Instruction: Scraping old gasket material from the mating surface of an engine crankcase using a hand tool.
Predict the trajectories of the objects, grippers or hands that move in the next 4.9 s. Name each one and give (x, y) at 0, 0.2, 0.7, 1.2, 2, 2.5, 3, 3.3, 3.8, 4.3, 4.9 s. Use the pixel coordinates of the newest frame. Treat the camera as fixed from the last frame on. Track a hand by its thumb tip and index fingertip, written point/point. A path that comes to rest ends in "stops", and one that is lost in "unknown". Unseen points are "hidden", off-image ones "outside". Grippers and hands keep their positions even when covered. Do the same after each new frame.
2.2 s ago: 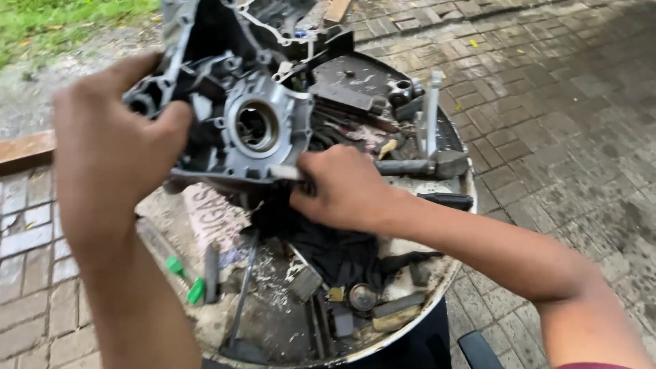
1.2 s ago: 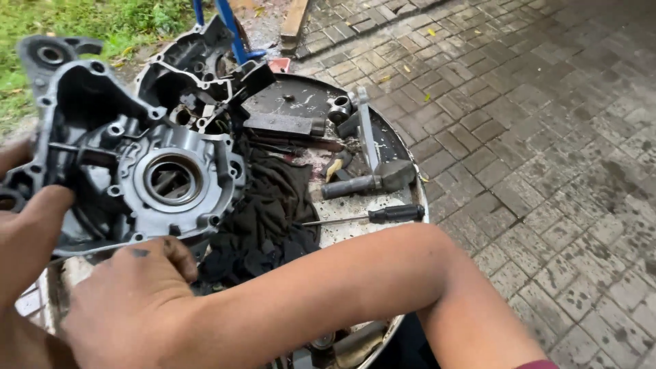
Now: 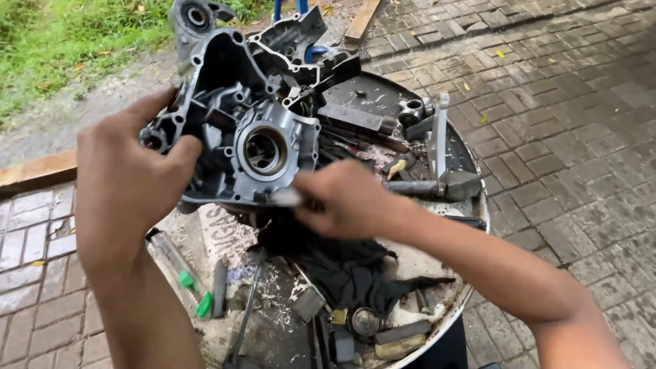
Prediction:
grey metal crankcase half: (231, 123) (226, 117) (224, 121) (225, 121) (223, 123) (222, 125) (245, 130) (246, 129) (246, 124) (248, 125) (255, 133)
flat metal scraper blade: (293, 199) (314, 178) (313, 182) (304, 191) (307, 189) (313, 171) (319, 210) (329, 215) (320, 196) (313, 195) (309, 200)
left hand: (186, 142)/(174, 83) (181, 140)/(169, 84) (178, 137)/(168, 84) (179, 138)/(168, 85) (182, 141)/(164, 87) (182, 141)/(162, 89) (184, 121)/(183, 74) (196, 126)/(203, 84) (190, 119)/(195, 85) (183, 125)/(189, 77) (189, 129)/(188, 102)
right hand: (292, 205)/(303, 208) (302, 199)/(298, 192) (289, 205)/(291, 201) (294, 204)/(297, 206) (297, 198)/(302, 210) (310, 183)/(319, 188) (312, 235)/(334, 224) (318, 229)/(328, 230) (311, 210)/(311, 216) (311, 214)/(302, 186) (303, 207)/(298, 196)

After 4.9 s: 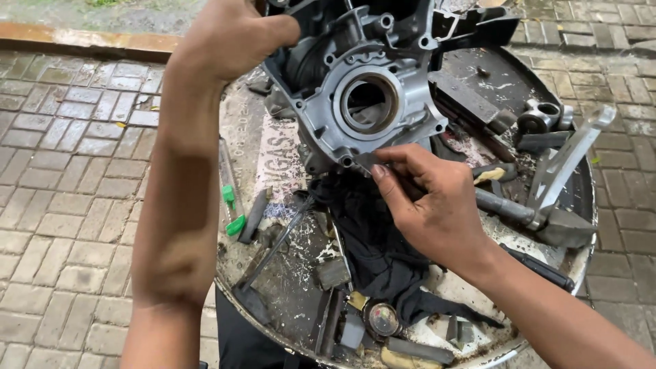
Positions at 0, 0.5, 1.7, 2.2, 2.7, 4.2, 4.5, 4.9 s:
grey metal crankcase half: (354, 70) (356, 67) (357, 67) (357, 70) (357, 74) (354, 49) (359, 52) (374, 61)
flat metal scraper blade: (383, 169) (381, 170) (361, 189) (351, 194) (313, 208) hidden hidden hidden
left hand: (288, 37)/(298, 5) (292, 35)/outside (295, 31)/(279, 24) unknown
right hand: (373, 174)/(373, 160) (371, 179)/(375, 173) (357, 186)/(368, 190) (359, 183)/(359, 182) (311, 216)/(312, 208) (243, 195)/(250, 207) (248, 197)/(247, 200) (319, 225)/(321, 210)

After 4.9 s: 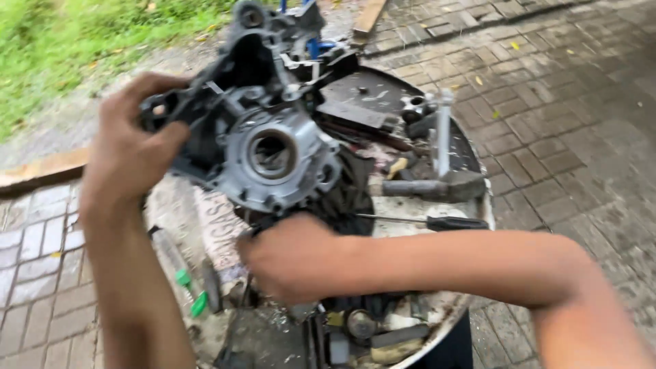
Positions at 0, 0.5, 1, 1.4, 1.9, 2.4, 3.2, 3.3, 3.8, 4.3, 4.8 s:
grey metal crankcase half: (246, 121) (236, 131) (228, 130) (231, 128) (229, 131) (228, 139) (236, 134) (230, 125) (233, 131) stops
flat metal scraper blade: hidden (294, 213) (287, 210) (286, 206) (283, 211) (283, 216) (271, 234) (275, 237) (292, 212) (292, 216) (304, 240)
left hand: (180, 129)/(195, 87) (176, 127)/(181, 96) (164, 125)/(172, 88) (160, 126)/(170, 85) (160, 126)/(175, 92) (159, 127)/(157, 71) (166, 131)/(175, 83) (159, 127)/(169, 94) (165, 132)/(173, 97) (163, 133)/(177, 96) (163, 133)/(173, 100)
right hand: (263, 272)/(262, 257) (287, 221)/(296, 232) (279, 217)/(278, 223) (278, 214)/(281, 221) (276, 220)/(276, 234) (274, 223)/(274, 238) (267, 240)/(267, 258) (271, 244)/(270, 257) (285, 214)/(285, 228) (286, 218)/(283, 235) (287, 216)/(288, 235)

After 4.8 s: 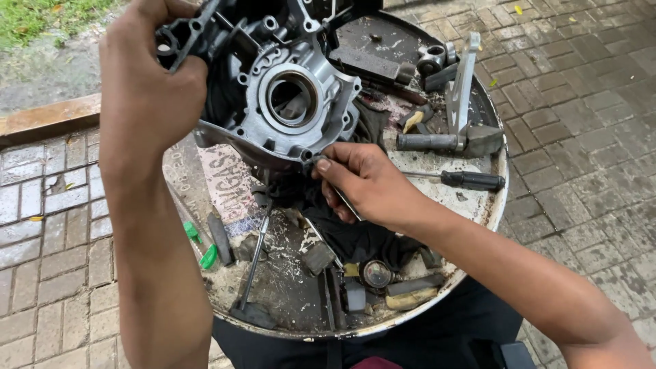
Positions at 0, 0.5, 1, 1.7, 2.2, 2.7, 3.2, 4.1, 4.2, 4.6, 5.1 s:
flat metal scraper blade: (334, 189) (322, 162) (324, 159) (324, 161) (321, 163) (322, 159) (320, 160) (319, 159) (321, 159) (320, 162) (318, 192)
right hand: (318, 163)/(318, 183) (316, 162)/(316, 185) (315, 160)/(338, 186) (329, 161)/(326, 187) (324, 164)/(316, 188) (322, 163)/(318, 187) (313, 161)/(319, 189) (312, 159)/(334, 190) (313, 158)/(336, 187) (315, 168)/(339, 198) (287, 230)/(330, 226)

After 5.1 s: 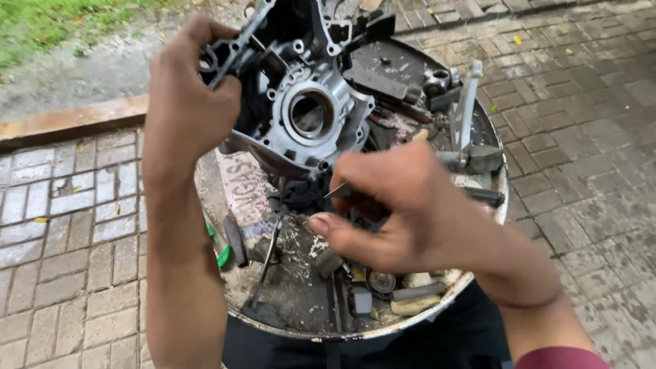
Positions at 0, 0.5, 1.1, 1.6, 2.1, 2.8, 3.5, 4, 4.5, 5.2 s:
grey metal crankcase half: (290, 87) (293, 85) (296, 86) (301, 87) (302, 86) (310, 93) (309, 91) (311, 89) (314, 87) (318, 91)
flat metal scraper blade: (342, 192) (302, 223) (306, 224) (309, 240) (316, 230) (311, 223) (345, 116) (341, 116) (341, 119) (337, 120)
left hand: (231, 81)/(242, 47) (230, 81)/(242, 48) (234, 84)/(250, 46) (254, 89)/(258, 58) (248, 90)/(258, 60) (254, 99)/(261, 73) (275, 116)/(270, 96) (273, 117)/(264, 95) (296, 107)/(269, 93) (285, 81)/(265, 96)
right hand: (315, 223)/(352, 222) (310, 249)/(330, 250) (310, 262)/(334, 257) (310, 273)/(336, 271) (324, 260)/(345, 260) (333, 237)/(335, 243) (352, 125)/(344, 132) (344, 125)/(351, 137) (346, 125)/(345, 139) (342, 126)/(346, 143)

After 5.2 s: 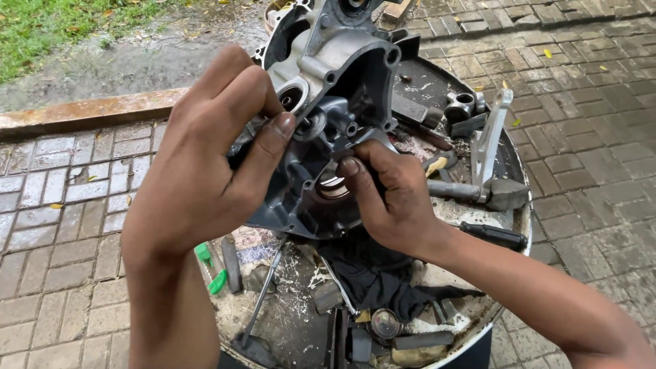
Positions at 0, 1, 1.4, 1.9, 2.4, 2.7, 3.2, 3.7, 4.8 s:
grey metal crankcase half: (323, 131) (321, 128) (323, 129) (321, 129) (324, 130) (322, 127) (320, 123) (320, 125) (314, 119)
flat metal scraper blade: (344, 155) (370, 145) (349, 155) (348, 154) (345, 153) (341, 153) (360, 149) (351, 143) (323, 208)
left hand: (287, 118)/(262, 135) (282, 110)/(267, 122) (284, 114)/(269, 126) (284, 112)/(266, 125) (287, 113)/(266, 127) (284, 109)/(268, 121) (284, 104)/(267, 119) (283, 105)/(265, 121) (274, 94)/(255, 110)
right hand: (350, 163)/(353, 180) (380, 155)/(373, 172) (359, 166)/(357, 178) (355, 163)/(355, 175) (350, 162)/(350, 176) (349, 162)/(347, 174) (366, 161)/(362, 173) (327, 151)/(330, 166) (333, 215)/(307, 198)

